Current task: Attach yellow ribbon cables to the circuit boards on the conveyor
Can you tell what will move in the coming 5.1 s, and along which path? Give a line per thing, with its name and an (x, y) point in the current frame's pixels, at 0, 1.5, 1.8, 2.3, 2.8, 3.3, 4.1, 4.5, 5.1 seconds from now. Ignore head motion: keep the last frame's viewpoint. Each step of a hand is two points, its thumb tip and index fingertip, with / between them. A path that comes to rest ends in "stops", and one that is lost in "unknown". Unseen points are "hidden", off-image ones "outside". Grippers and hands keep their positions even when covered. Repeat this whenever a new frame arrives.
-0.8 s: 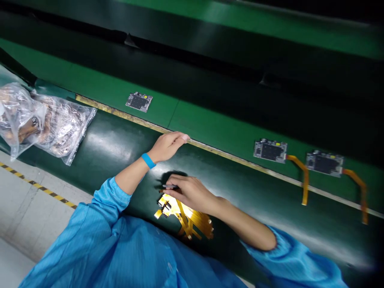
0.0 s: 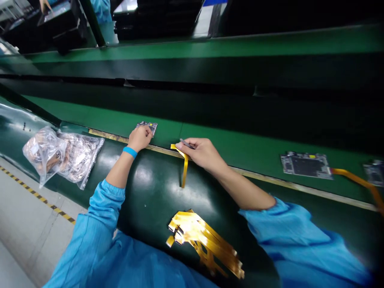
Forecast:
yellow ribbon cable: (186, 160) (182, 146) (187, 148) (192, 149) (196, 150) (204, 153) (216, 154) (248, 153) (248, 153)
dark circuit board: (148, 129) (162, 130) (166, 131) (170, 132) (176, 133) (183, 133) (194, 136) (208, 134) (208, 134)
metal tweezers: (188, 145) (178, 133) (180, 132) (183, 133) (188, 133) (196, 133) (204, 136) (177, 158) (177, 162)
left hand: (149, 134)/(151, 136) (157, 143)/(161, 137) (160, 145)/(163, 139) (164, 147)/(168, 141) (180, 153)/(179, 138) (191, 155)/(184, 139) (197, 155)/(192, 142) (192, 159)/(191, 154) (192, 163)/(189, 163)
right hand: (173, 145)/(177, 151) (171, 135)/(171, 136) (173, 135)/(173, 136) (176, 135)/(177, 137) (181, 136)/(181, 137) (188, 132)/(188, 137) (194, 137)/(196, 137) (173, 160)/(172, 166) (174, 165)/(169, 169)

